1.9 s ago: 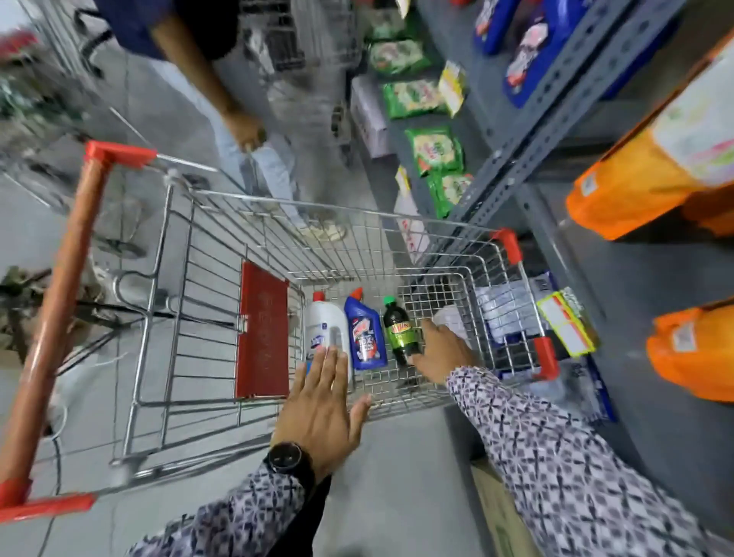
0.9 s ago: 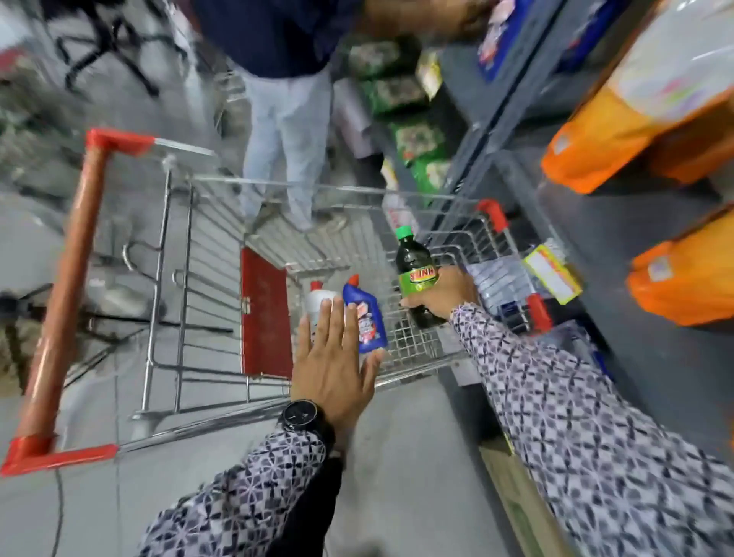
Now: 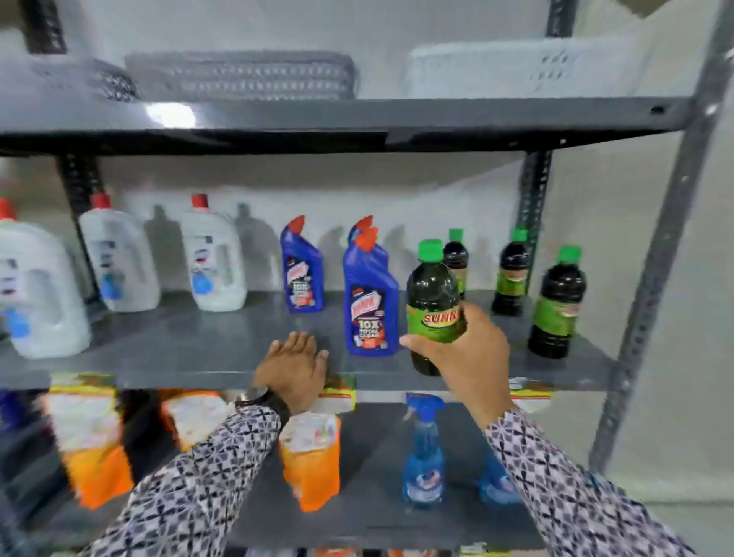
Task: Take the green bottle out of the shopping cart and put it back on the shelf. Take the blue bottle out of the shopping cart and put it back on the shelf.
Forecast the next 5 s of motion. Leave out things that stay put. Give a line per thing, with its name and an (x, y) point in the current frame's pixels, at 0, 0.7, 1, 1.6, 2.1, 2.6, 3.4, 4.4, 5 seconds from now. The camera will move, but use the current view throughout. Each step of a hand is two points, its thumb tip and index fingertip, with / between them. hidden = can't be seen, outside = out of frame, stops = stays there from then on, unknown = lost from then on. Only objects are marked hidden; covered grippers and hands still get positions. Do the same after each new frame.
dark bottle with green label and cap: (435, 312) (450, 295) stops
blue Harpic bottle: outside outside outside outside outside outside (271, 382) (267, 288) hidden
left hand: (321, 354)/(313, 338) (324, 348)/(315, 329) (254, 448)/(233, 404) outside outside outside (229, 431)/(226, 372) (244, 311)/(238, 286) outside
right hand: (402, 338)/(436, 315) (425, 321)/(455, 298) (340, 403)/(342, 357) outside outside outside (306, 414)/(304, 380) (277, 307)/(291, 286) outside

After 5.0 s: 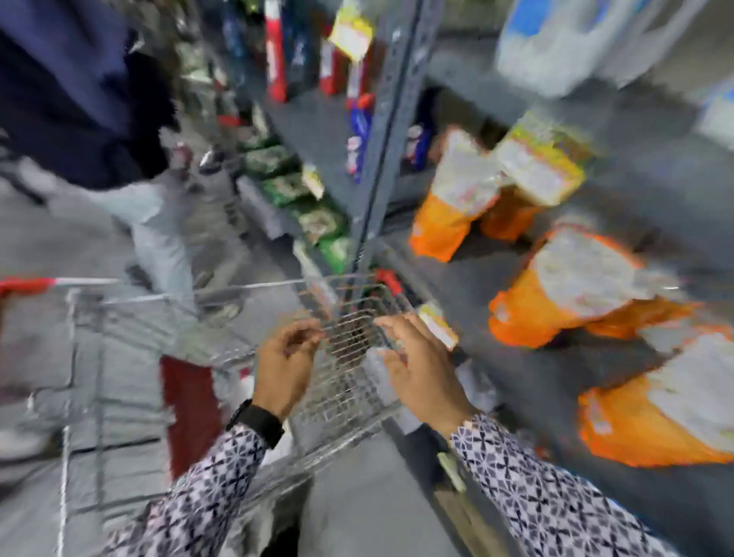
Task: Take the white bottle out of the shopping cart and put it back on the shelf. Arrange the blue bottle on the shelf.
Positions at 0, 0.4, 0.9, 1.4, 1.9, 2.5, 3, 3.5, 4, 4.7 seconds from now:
white Domex bottle: (257, 405) (257, 405) (258, 407) (314, 354) outside hidden outside outside outside outside
left hand: (319, 346)/(325, 335) (249, 404)/(245, 403) (253, 423)/(255, 416) (302, 354)/(312, 353) outside unknown
right hand: (383, 348)/(377, 322) (293, 389)/(298, 389) (275, 417)/(279, 415) (333, 369)/(338, 373) outside unknown

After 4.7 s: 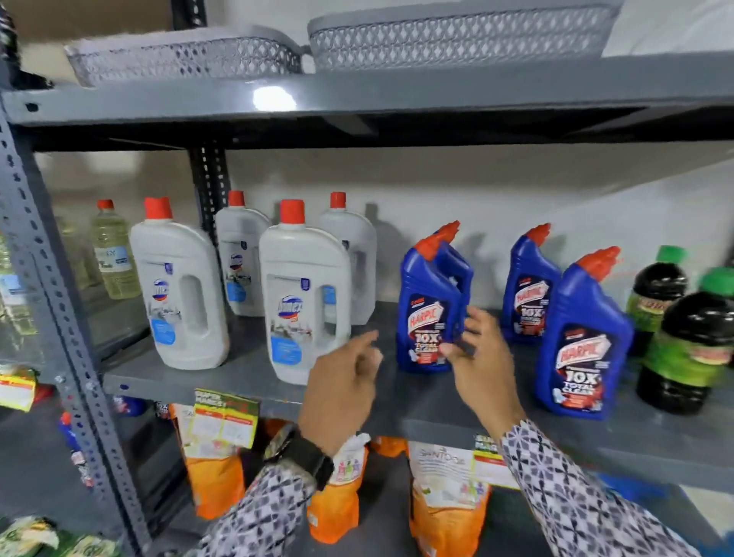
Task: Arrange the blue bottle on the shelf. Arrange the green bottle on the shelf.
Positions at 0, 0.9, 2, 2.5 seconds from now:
dark bottle with green label and cap: (692, 345) (692, 345) (697, 344) outside
blue Harpic bottle: (427, 312) (457, 324) (473, 328) (473, 328)
left hand: (374, 354)/(377, 328) (435, 367)/(426, 322) (704, 371)/(668, 339) (721, 407)/(701, 355)
right hand: (444, 351)/(462, 312) (465, 370)/(479, 338) (688, 403)/(689, 354) outside

